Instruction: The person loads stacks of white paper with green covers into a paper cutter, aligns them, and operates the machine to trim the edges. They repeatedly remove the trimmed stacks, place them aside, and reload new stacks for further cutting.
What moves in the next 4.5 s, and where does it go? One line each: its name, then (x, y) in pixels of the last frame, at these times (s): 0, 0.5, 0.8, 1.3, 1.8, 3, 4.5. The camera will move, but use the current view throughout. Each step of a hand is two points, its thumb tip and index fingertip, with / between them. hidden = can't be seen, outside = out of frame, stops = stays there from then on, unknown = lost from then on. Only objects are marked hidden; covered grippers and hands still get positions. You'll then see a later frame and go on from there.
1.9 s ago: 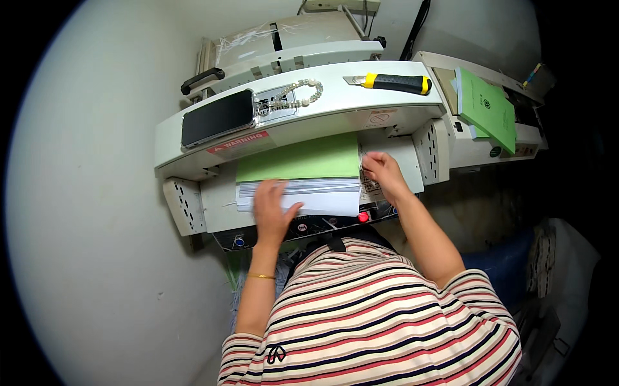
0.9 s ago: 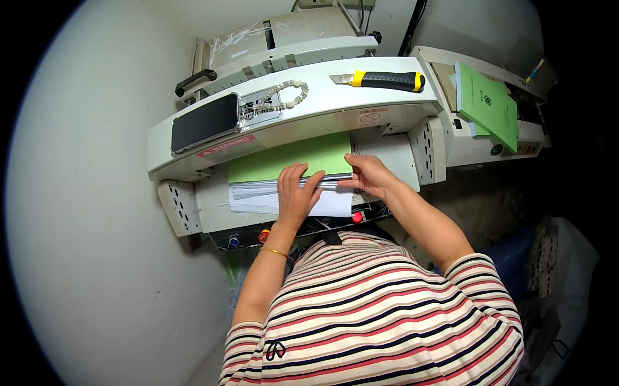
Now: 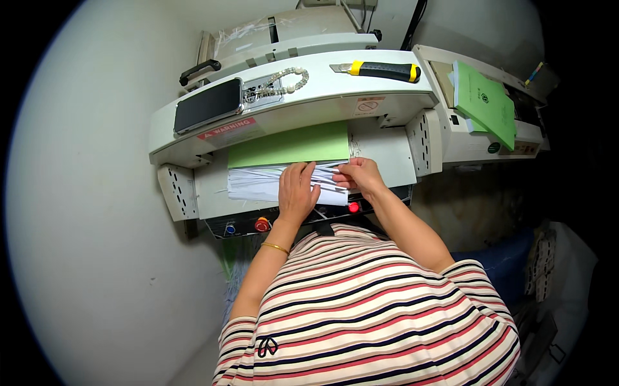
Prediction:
yellow and black utility knife: (378, 70) (378, 70) (378, 70) (378, 70) (373, 77) (368, 154) (400, 72)
left hand: (315, 184)/(313, 164) (314, 183)/(313, 167) (314, 182)/(316, 171) (340, 188)/(333, 164) (345, 180)/(338, 163) (343, 177)/(336, 164) (344, 185)/(335, 170)
right hand: (339, 167)/(340, 165) (352, 170)/(355, 163) (355, 174)/(357, 161) (394, 123)/(393, 106) (392, 90)/(387, 69) (387, 158)/(367, 149) (391, 126)/(389, 117)

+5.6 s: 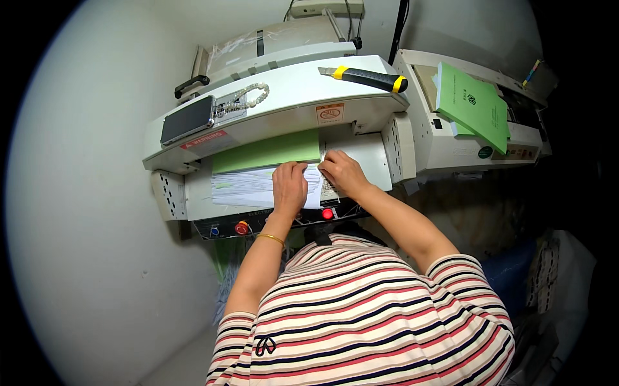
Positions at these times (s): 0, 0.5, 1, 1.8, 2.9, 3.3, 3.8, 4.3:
green-covered book: (267, 152) (267, 152) (267, 152) (267, 152) (267, 152) (267, 152) (267, 152) (279, 145)
bunch of trimmed paper strips: (263, 181) (264, 182) (266, 181) (265, 184) (265, 183) (180, 205) (176, 297) (212, 300)
left hand: (302, 175)/(304, 165) (306, 178)/(304, 163) (303, 187)/(299, 162) (289, 177)/(285, 166) (287, 175)/(281, 167) (173, 188)/(173, 186) (191, 281)/(174, 276) (297, 209)/(285, 179)
right hand: (324, 171)/(325, 169) (325, 166)/(324, 158) (325, 178)/(324, 162) (321, 201)/(316, 190) (320, 201)/(317, 190) (324, 199)/(319, 189) (275, 202)/(266, 186) (328, 127)/(327, 127)

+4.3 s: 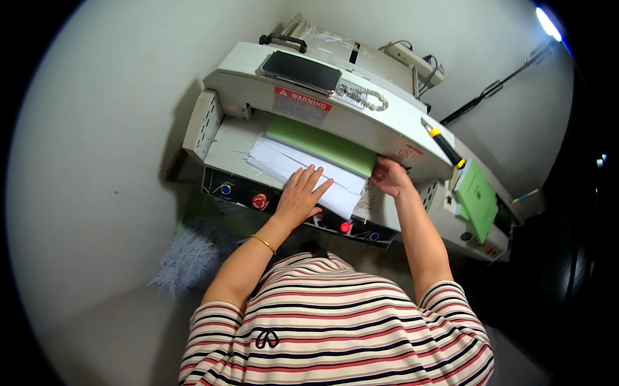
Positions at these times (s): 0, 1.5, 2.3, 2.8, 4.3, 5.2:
green-covered book: (322, 147) (262, 220) (290, 316) (375, 316) (379, 372) (379, 372)
green-covered book: (478, 199) (478, 199) (478, 199) (478, 199) (478, 199) (509, 254)
left hand: (319, 211)/(331, 180) (244, 174)/(255, 158) (198, 314)/(213, 259) (408, 307)/(389, 290) (423, 269)/(435, 264) (520, 249)/(512, 236)
right hand: (377, 159)/(375, 158) (325, 288)/(304, 274) (327, 309)/(295, 298) (373, 339)/(387, 320) (343, 333)/(346, 332) (441, 306)/(451, 307)

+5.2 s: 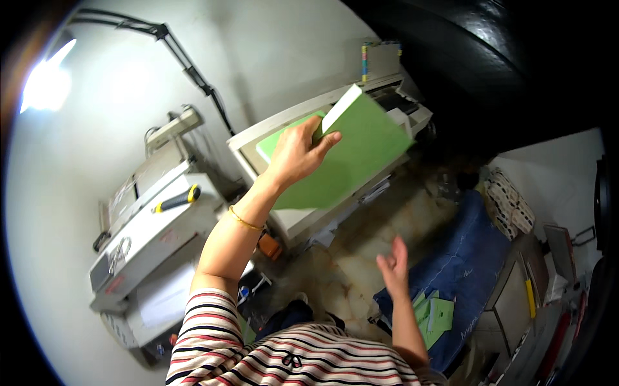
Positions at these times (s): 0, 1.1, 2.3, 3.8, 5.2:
green-covered book: (343, 154) (210, 325) (160, 278) (144, 227) (147, 228)
white backing sheets: (164, 297) (164, 296) (167, 292) (166, 280) (166, 280)
left hand: (339, 135)/(317, 141) (183, 314)/(170, 301) (193, 282)/(182, 270) (154, 290)/(145, 288) (153, 288)/(147, 287)
right hand: (379, 258)/(397, 239) (245, 312)/(237, 310) (168, 269)/(167, 265) (195, 249)/(197, 239) (203, 247)/(206, 231)

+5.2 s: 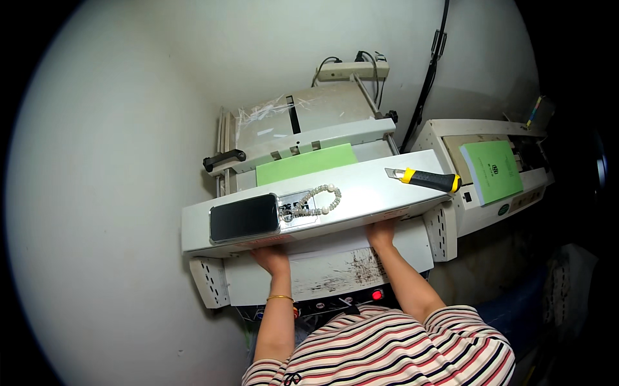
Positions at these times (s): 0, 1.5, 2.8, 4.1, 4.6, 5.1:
green-covered book: (307, 168) hidden (282, 261) stops
left hand: (275, 235)/(264, 231) (280, 317)/(263, 309) (286, 318)/(269, 306) stops
right hand: (366, 216)/(377, 202) (422, 285)/(435, 273) (436, 259)/(448, 246) (432, 261)/(445, 247) (427, 265)/(442, 248) (426, 267)/(443, 251)

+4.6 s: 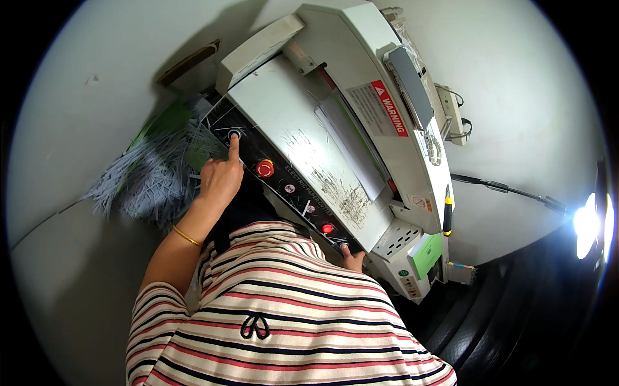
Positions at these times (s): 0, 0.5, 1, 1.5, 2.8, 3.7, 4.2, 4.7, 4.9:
green-covered book: (360, 135) (360, 135) (360, 135) hidden (372, 160) (358, 153) stops
left hand: (238, 164)/(233, 136) (238, 164)/(232, 135) (237, 166)/(231, 135) (280, 148)/(278, 136) (305, 145)/(313, 118) (312, 153)/(331, 135) (343, 170)/(361, 170) (339, 173)/(354, 174) (335, 173)/(350, 172)
right hand: (342, 245)/(355, 246) (342, 245)/(356, 248) (341, 246)/(355, 246) (357, 236)/(373, 239) (375, 188)/(370, 185) (367, 174)/(358, 170) (371, 175)/(357, 172) (371, 180)/(359, 178) (397, 215)/(399, 208)

